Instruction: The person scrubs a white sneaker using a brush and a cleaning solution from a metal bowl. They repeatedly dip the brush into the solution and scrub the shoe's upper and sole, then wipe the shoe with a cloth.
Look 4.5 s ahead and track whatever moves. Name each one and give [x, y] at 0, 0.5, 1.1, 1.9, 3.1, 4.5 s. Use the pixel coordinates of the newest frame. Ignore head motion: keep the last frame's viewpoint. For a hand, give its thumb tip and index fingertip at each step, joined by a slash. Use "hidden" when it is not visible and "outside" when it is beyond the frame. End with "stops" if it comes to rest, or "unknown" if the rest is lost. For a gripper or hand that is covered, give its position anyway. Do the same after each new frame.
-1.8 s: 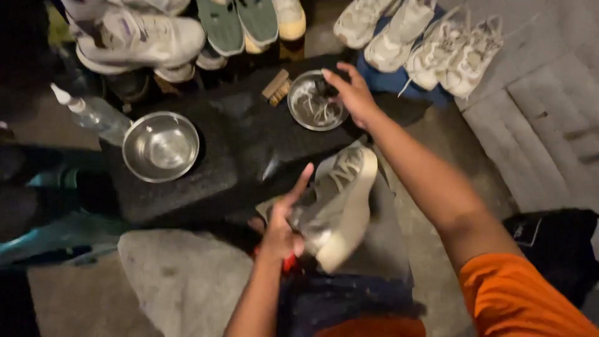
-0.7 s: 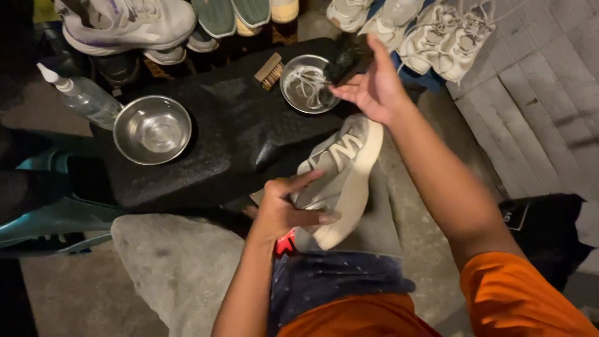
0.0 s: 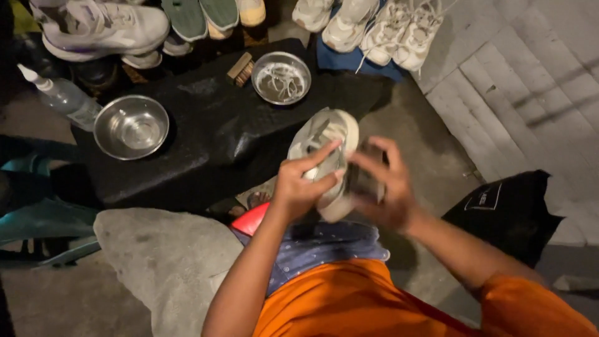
grey and white sneaker with cream sole: [325, 157] [299, 151] [327, 153] [329, 144] [323, 141] [310, 143]
dark scrubbing brush: [367, 173] [354, 174] [362, 169] [359, 172] [350, 164] [361, 182]
left hand: [343, 174]/[337, 143] [331, 157]/[340, 133] [339, 173]/[339, 145] [328, 178]/[325, 147] [321, 167]/[320, 144] [339, 149]/[341, 127]
right hand: [349, 201]/[352, 156] [338, 201]/[342, 158] [352, 178]/[358, 147] [335, 190]/[354, 145] [333, 180]/[352, 136] [338, 207]/[348, 176]

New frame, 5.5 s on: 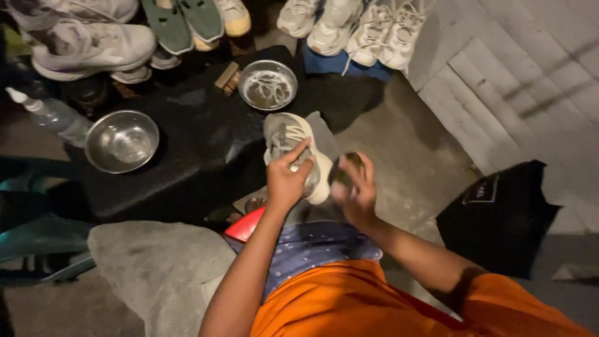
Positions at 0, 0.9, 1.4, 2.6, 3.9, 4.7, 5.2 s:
grey and white sneaker with cream sole: [296, 154] [294, 154] [293, 149] [289, 160] [300, 151] [311, 138] [298, 122]
dark scrubbing brush: [346, 175] [333, 196] [329, 191] [306, 98] [259, 83] stops
grey wiping cloth: [324, 145] [324, 145] [324, 145] [324, 145] [333, 180] [355, 170] [334, 153]
left hand: [312, 158]/[310, 139] [308, 162]/[304, 142] [312, 166]/[311, 144] [287, 169]/[268, 140] [298, 174]/[304, 140] [314, 147]/[319, 118] [316, 137]/[310, 108]
right hand: [335, 192]/[342, 163] [314, 228]/[320, 199] [314, 218]/[316, 194] [296, 106]/[298, 83] [356, 158]/[358, 134] [403, 139]/[385, 114] [319, 133]/[337, 99]

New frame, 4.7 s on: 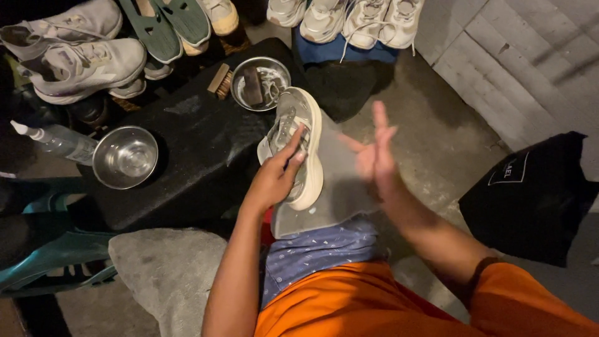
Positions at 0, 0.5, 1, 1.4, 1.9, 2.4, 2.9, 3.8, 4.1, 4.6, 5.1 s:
grey and white sneaker with cream sole: [298, 145] [281, 131] [281, 136] [279, 137] [260, 157] [262, 157] [276, 135] [276, 151] [269, 149] [273, 151] [271, 146]
grey wiping cloth: [339, 183] [323, 160] [318, 149] [321, 153] [309, 156] [310, 150] [309, 162] [324, 182] [311, 187] [332, 175] [319, 171]
left hand: [302, 154]/[305, 123] [302, 145]/[292, 115] [305, 160]/[301, 131] [308, 166]/[306, 133] [283, 169]/[269, 142] [273, 167]/[256, 144] [297, 169]/[290, 144] [261, 162]/[243, 136] [245, 164]/[237, 137] [234, 189]/[252, 146] [206, 200]/[242, 141]
right hand: [399, 136]/[381, 107] [313, 133]/[329, 95] [315, 154]/[328, 112] [327, 153]/[312, 109] [319, 157]/[326, 125] [323, 174]/[333, 145] [320, 160]/[315, 125] [366, 174]/[385, 149] [339, 196]/[353, 154] [402, 151]/[392, 118] [321, 210]/[328, 166]

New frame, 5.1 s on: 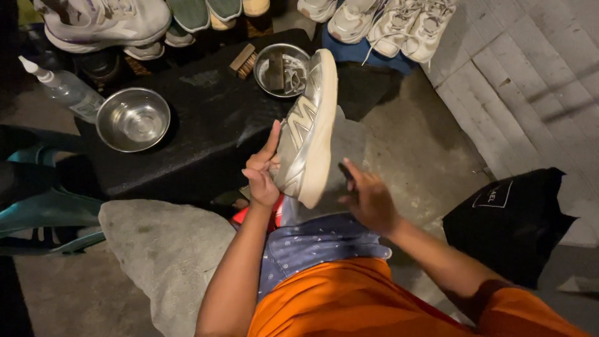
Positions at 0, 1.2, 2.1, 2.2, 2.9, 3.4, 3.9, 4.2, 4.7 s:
grey and white sneaker with cream sole: [308, 129] [333, 145] [344, 150] [348, 149] [330, 163] [320, 160] [322, 155] [317, 155] [334, 162]
grey wiping cloth: [343, 164] [339, 202] [358, 189] [365, 188] [347, 195] [347, 174] [349, 173] [349, 165] [351, 198]
left hand: [237, 172]/[277, 121] [318, 182]/[321, 143] [373, 156]/[335, 129] [374, 151]/[339, 108] [353, 136]/[333, 118] [321, 125]/[314, 109] [314, 124]/[319, 107] [320, 129]/[316, 106] [343, 130]/[343, 123]
right hand: [336, 203]/[347, 162] [378, 144]/[379, 150] [399, 135]/[425, 116] [387, 142]/[426, 123] [350, 184]/[370, 151] [325, 212]/[347, 163] [329, 196]/[347, 161] [332, 169]/[362, 139] [454, 135]/[454, 113]

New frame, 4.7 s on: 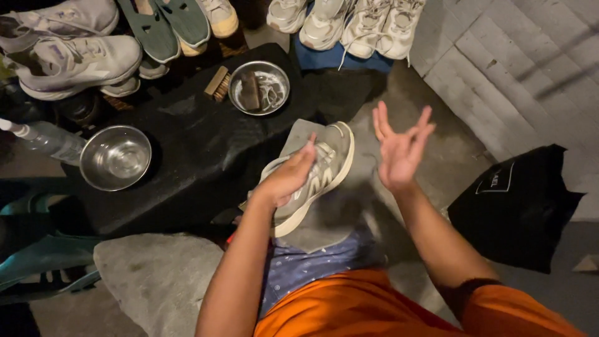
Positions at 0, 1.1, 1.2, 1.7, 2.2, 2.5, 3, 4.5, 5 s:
grey and white sneaker with cream sole: [314, 176] [308, 181] [308, 183] [310, 188] [298, 148] [301, 167] [285, 150] [302, 155] [302, 157]
grey wiping cloth: [335, 211] [328, 203] [328, 202] [325, 214] [321, 194] [319, 208] [317, 174] [303, 227] [303, 227]
left hand: [316, 144]/[319, 134] [322, 144]/[325, 132] [327, 140]/[328, 134] [321, 162]/[310, 125] [276, 118]/[271, 103] [290, 109]/[289, 112] [301, 143]/[268, 112] [299, 185]/[263, 125] [296, 184]/[290, 144]
right hand: [433, 132]/[431, 109] [345, 132]/[335, 116] [332, 129]/[328, 112] [347, 148]/[341, 133] [313, 193]/[316, 161] [321, 190]/[321, 163] [305, 220]/[298, 190] [311, 189]/[353, 138] [312, 179]/[345, 141]

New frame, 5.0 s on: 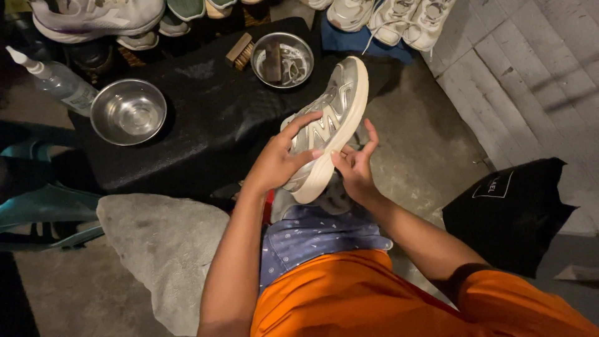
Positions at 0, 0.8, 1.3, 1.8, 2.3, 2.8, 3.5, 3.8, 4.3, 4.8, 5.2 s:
grey and white sneaker with cream sole: [328, 129] [293, 127] [289, 124] [283, 121] [276, 118] [292, 150] [281, 142] [284, 140] [279, 139] [275, 139] [282, 134]
dark scrubbing brush: [272, 63] [272, 63] [272, 63] [272, 63] [274, 63] [275, 63] [286, 37] [276, 60] [289, 53] stops
grey wiping cloth: [328, 197] [331, 166] [327, 169] [323, 174] stops
left hand: [322, 153]/[322, 111] [295, 133]/[279, 97] [288, 130]/[267, 94] [285, 128]/[261, 92] [272, 121]/[250, 90] [305, 149]/[261, 97] [294, 138]/[270, 107] [296, 135]/[271, 107] [292, 128]/[253, 97] [294, 146]/[255, 91] [297, 152]/[251, 91]
right hand: [332, 154]/[370, 121] [354, 167]/[392, 125] [364, 154]/[389, 129] [390, 114]/[415, 101] [345, 207]/[343, 174] [276, 72]/[283, 55] [273, 43]/[278, 21] [271, 69]/[258, 43] [279, 38]/[265, 29] [286, 25]/[283, 33] [277, 29]/[284, 31]

